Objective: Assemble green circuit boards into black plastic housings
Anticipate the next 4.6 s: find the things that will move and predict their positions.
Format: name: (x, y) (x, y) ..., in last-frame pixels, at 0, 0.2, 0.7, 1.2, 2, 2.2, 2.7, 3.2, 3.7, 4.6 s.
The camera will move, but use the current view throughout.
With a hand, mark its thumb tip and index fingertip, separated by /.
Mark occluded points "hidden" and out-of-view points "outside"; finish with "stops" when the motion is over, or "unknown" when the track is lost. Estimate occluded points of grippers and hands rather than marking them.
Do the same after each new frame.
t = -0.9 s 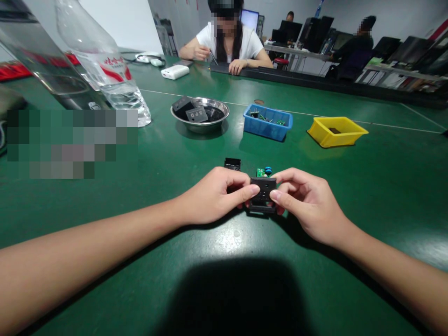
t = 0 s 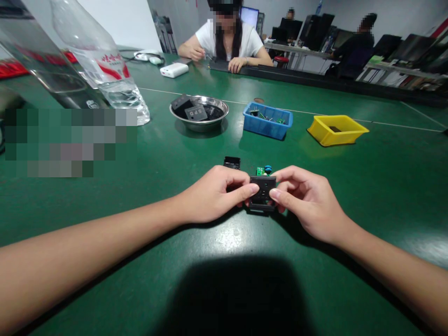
black square cover plate: (263, 189) (262, 189) (263, 189) (270, 186) (300, 164) (315, 159) (323, 161) (329, 160) stops
black rectangular plastic frame: (262, 201) (260, 201) (262, 201) (266, 198) (292, 173) (292, 173) (292, 173) (292, 173) hidden hidden
green circuit board: (264, 172) (264, 172) (264, 172) (264, 172) (264, 172) (264, 172) (264, 172) (258, 194) (272, 179) (275, 178)
left hand: (260, 190)/(244, 208) (260, 191)/(244, 208) (261, 190)/(245, 206) (263, 193)/(251, 206) (259, 195)/(256, 203) (240, 175)/(239, 174) (233, 173)/(234, 161) (232, 173)/(234, 161) (231, 173)/(234, 162) (237, 177)/(237, 165)
right hand: (266, 194)/(270, 185) (265, 192)/(266, 185) (267, 192)/(269, 185) (268, 193)/(266, 182) (295, 163)/(301, 164) (309, 156)/(314, 159) (318, 149)/(319, 154) (261, 203)/(252, 203) (269, 187)/(264, 173) (269, 185)/(270, 177)

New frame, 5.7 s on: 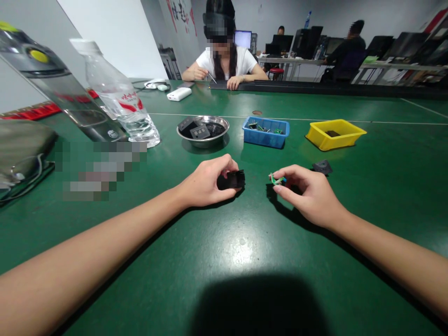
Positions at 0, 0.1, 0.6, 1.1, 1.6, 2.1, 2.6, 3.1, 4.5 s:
left hand: (236, 188)/(234, 178) (237, 187)/(237, 176) (237, 184)/(243, 172) stops
right hand: (273, 188)/(272, 181) (277, 183)/(279, 177) (280, 187)/(278, 168) (276, 190)/(284, 172) (275, 191)/(284, 172) (274, 190)/(283, 173) (273, 190)/(283, 172) (274, 190)/(278, 172) (278, 173)/(283, 182)

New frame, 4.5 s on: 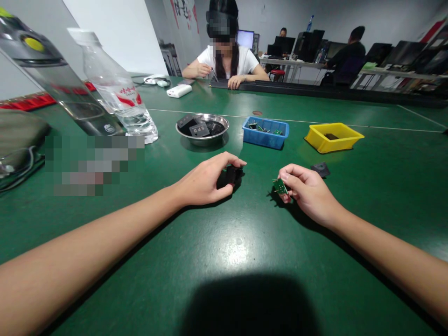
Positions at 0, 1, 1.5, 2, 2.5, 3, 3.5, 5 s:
green circuit board: (280, 187) (274, 182) (274, 182) (272, 182) (272, 182) (273, 183) (268, 187) (271, 186)
right hand: (277, 174)/(281, 183) (276, 189)/(278, 176) (277, 191)/(277, 177) (274, 187)/(273, 177) (275, 185)/(278, 181) (271, 192)/(275, 182) (269, 196)/(268, 193) (272, 196)/(272, 191)

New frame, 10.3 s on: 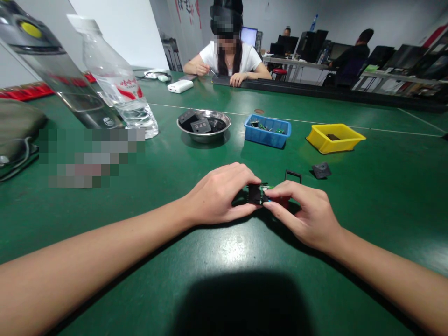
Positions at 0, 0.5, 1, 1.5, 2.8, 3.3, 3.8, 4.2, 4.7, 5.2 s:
black rectangular plastic frame: (293, 179) (293, 179) (293, 179) (291, 183) (269, 187) (264, 192) (259, 198) (260, 197) stops
black plastic housing box: (256, 194) (257, 194) (253, 194) (243, 180) (245, 188) (256, 194) (259, 201) (259, 200) stops
green circuit board: (264, 193) (264, 195) (253, 185) (244, 178) (245, 188) (258, 193) stops
left hand: (258, 202)/(260, 188) (261, 203)/(261, 187) (260, 204)/(269, 184) (245, 186)/(241, 179) (249, 200)/(245, 180) (256, 210)/(248, 192) (259, 215)/(255, 193) (258, 212)/(254, 192) (259, 211)/(254, 194) (258, 208)/(252, 192)
right hand: (266, 204)/(264, 200) (270, 200)/(268, 202) (278, 191)/(276, 196) (288, 183)/(285, 177) (271, 195)/(270, 185) (273, 202)/(269, 187) (269, 210)/(263, 194) (268, 210)/(261, 191) (267, 209)/(260, 192) (266, 206)/(259, 185)

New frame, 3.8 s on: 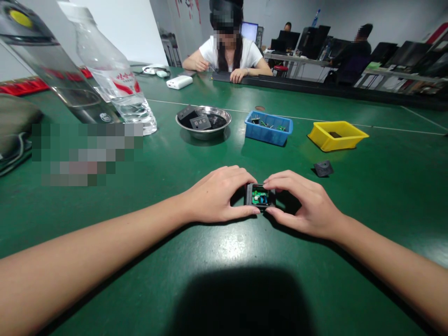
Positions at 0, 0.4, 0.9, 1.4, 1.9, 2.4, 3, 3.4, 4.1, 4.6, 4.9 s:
black square cover plate: (323, 168) (323, 168) (323, 168) (323, 168) (323, 168) (323, 168) (323, 168) (323, 168) (297, 182) (280, 191) (277, 184)
black rectangular plastic frame: (260, 196) (261, 195) (261, 195) (261, 192) (261, 192) (260, 191) (261, 192) (260, 192) (257, 186) (255, 185) (262, 201)
black plastic housing box: (260, 199) (260, 198) (261, 198) (260, 195) (260, 194) (260, 194) (260, 194) (260, 194) (257, 189) (256, 187) (262, 203)
green circuit board: (260, 197) (260, 197) (261, 197) (260, 194) (260, 192) (260, 193) (260, 192) (260, 192) (257, 187) (256, 186) (261, 201)
left hand: (260, 214)/(256, 191) (259, 210)/(255, 190) (260, 209)/(254, 192) (259, 206)/(253, 190) (258, 204)/(252, 187) (260, 204)/(253, 190) (261, 205)/(254, 191) (261, 204)/(251, 191) (255, 199)/(248, 186) (254, 198)/(247, 185) (259, 215)/(256, 194)
right hand: (270, 208)/(264, 192) (269, 209)/(263, 189) (268, 207)/(261, 190) (267, 204)/(260, 183) (268, 204)/(261, 185) (267, 203)/(258, 184) (267, 203)/(257, 186) (266, 203)/(259, 183) (287, 171)/(285, 164) (278, 191)/(273, 193) (280, 197)/(276, 191)

